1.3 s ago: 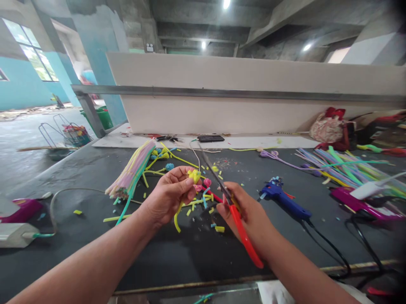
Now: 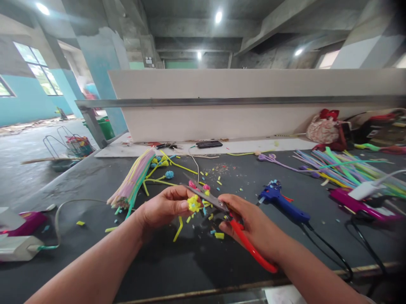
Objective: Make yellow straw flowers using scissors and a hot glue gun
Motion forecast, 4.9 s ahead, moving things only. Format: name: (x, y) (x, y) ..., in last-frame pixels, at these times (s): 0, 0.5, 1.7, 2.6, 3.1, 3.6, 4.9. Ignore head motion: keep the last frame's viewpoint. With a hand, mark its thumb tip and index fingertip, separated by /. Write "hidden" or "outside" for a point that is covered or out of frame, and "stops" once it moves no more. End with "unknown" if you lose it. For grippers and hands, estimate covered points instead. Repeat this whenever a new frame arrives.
yellow pipe-cleaner flower with stem: (193, 203) (198, 190) (212, 209) (205, 204) (204, 204) (205, 202) (214, 214)
scissors with red and yellow handles: (231, 215) (235, 191) (230, 190) stops
left hand: (189, 207)/(196, 204) (194, 189)/(204, 194) (208, 206)/(209, 214) (209, 208)/(207, 204) (209, 208)/(208, 205) (208, 204)/(208, 200) (213, 217)/(207, 223)
right hand: (221, 225)/(216, 208) (236, 198)/(239, 179) (214, 210)/(216, 206) (210, 203)/(210, 200) (208, 206)/(211, 203) (210, 203)/(211, 198) (218, 217)/(213, 204)

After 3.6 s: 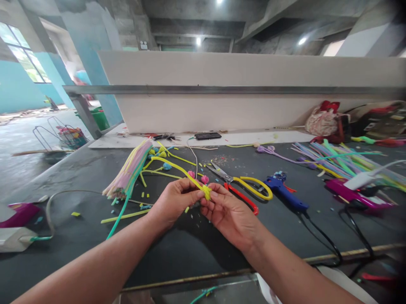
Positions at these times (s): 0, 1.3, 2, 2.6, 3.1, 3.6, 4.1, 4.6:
yellow pipe-cleaner flower with stem: (205, 192) (214, 203) (210, 200) (211, 204) (203, 194) (206, 196) stops
left hand: (208, 193)/(208, 190) (214, 206)/(207, 212) (211, 204)/(204, 206) (216, 209)/(210, 213) (209, 199)/(199, 198) (208, 202)/(199, 201) (207, 203)/(199, 203) (205, 203)/(198, 205)
right hand: (210, 193)/(212, 188) (219, 207)/(214, 194) (213, 199)/(210, 195) (211, 203)/(212, 202) (211, 196)/(210, 198) (212, 197)/(213, 201) stops

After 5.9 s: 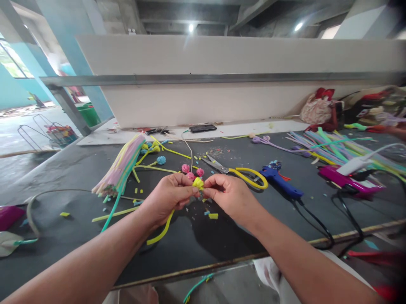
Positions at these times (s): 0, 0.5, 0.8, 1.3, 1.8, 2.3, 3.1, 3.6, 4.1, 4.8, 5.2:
yellow pipe-cleaner flower with stem: (198, 184) (199, 187) (199, 185) (201, 190) (201, 193) (201, 191) (214, 184) (209, 182) (212, 188) stops
left hand: (200, 189)/(193, 192) (202, 192)/(195, 196) (200, 189)/(193, 191) (203, 192)/(199, 197) (203, 193)/(199, 199) (199, 185)/(201, 197) (217, 184)/(214, 192) (208, 181)/(211, 194) (211, 187)/(210, 197) (208, 184)/(207, 194) (208, 186)/(211, 199)
right hand: (204, 191)/(203, 192) (208, 188)/(206, 193) (209, 185)/(208, 186) (203, 193)/(199, 185) (205, 188)/(206, 190) (202, 186)/(203, 185) (216, 182)/(212, 178) (215, 181)/(212, 176) (212, 191)/(207, 183) (214, 193)/(211, 188) (214, 195)/(211, 169)

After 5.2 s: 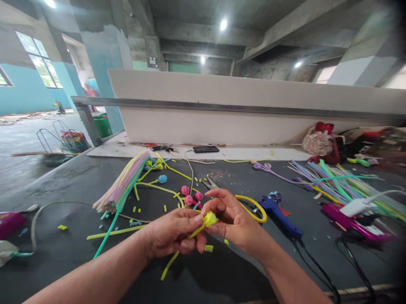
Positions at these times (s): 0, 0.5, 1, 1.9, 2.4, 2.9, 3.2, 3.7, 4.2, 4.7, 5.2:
yellow pipe-cleaner flower with stem: (209, 220) (198, 208) (192, 207) (175, 180) (175, 185) (178, 184) (185, 192) (190, 195) (197, 203) (186, 190) (179, 181)
scissors with red and yellow handles: (223, 196) (226, 202) (225, 201) (220, 201) (218, 203) stops
left hand: (203, 217)/(205, 230) (197, 212)/(192, 218) (192, 213)/(189, 223) (173, 185)/(174, 191) (175, 189)/(168, 193) (175, 183)/(175, 195) (184, 190)/(181, 203) (191, 199)/(187, 207) (198, 210)/(194, 216) (187, 194)/(184, 205) (179, 187)/(178, 192)
right hand: (208, 227)/(208, 199) (232, 202)/(232, 197) (236, 209)/(236, 200) (224, 212)/(229, 197) (220, 209)/(220, 202) (191, 212)/(188, 216) (196, 206)/(191, 209) (208, 198)/(213, 200) (205, 203)/(207, 207) (214, 206)/(210, 208) (226, 204)/(222, 207)

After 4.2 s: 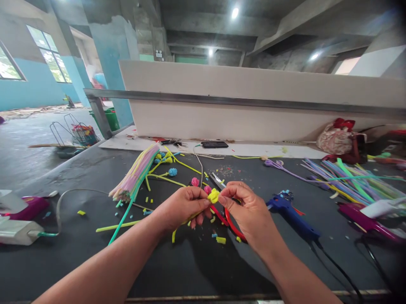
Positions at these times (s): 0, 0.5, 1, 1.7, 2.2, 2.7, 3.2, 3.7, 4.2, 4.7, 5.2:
yellow pipe-cleaner flower with stem: (213, 197) (201, 183) (194, 174) (192, 174) (198, 179) (204, 186) stops
blue hot glue gun: (292, 215) (292, 215) (292, 215) (292, 215) (286, 208) (304, 201) (256, 208) (253, 205) (264, 206) (259, 207) (259, 210)
left hand: (214, 203)/(210, 210) (203, 187)/(199, 198) (194, 180)/(193, 185) (192, 178)/(191, 184) (199, 185)/(194, 193) (206, 192)/(201, 199) (206, 192)/(199, 198) (206, 193)/(199, 199) (205, 188)/(199, 199) (206, 190)/(200, 199) (196, 193)/(194, 201)
right hand: (221, 196)/(223, 200) (228, 201)/(223, 202) (239, 200)/(235, 202) (240, 199)/(235, 202) (291, 218)/(291, 206) (291, 203)/(287, 194) (244, 213)/(253, 193) (243, 212)/(253, 196) (249, 212)/(257, 197) (245, 213)/(255, 201) (247, 215)/(256, 201)

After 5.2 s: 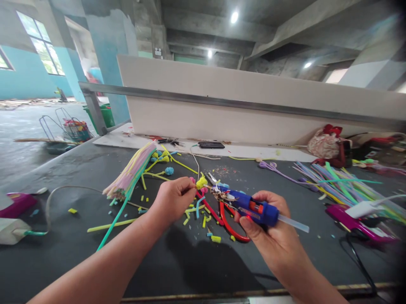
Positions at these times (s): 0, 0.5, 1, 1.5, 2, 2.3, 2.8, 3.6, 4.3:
blue hot glue gun: (254, 209) (252, 206) (261, 202) (275, 209) (264, 211) (253, 210) (256, 211) (272, 213) (260, 213)
left hand: (194, 191)/(191, 199) (195, 192)/(193, 200) (199, 192)/(196, 197) (202, 186)/(197, 197) (205, 188)/(197, 196) (207, 190)/(199, 198) (204, 189)/(199, 198) (203, 188)/(202, 197) (205, 188)/(202, 201)
right hand: (243, 213)/(252, 201) (240, 213)/(249, 202) (251, 208)/(259, 198) (260, 216)/(269, 203) (249, 217)/(259, 203) (242, 216)/(253, 205) (242, 216)/(253, 204) (254, 217)/(263, 204) (245, 218)/(256, 207)

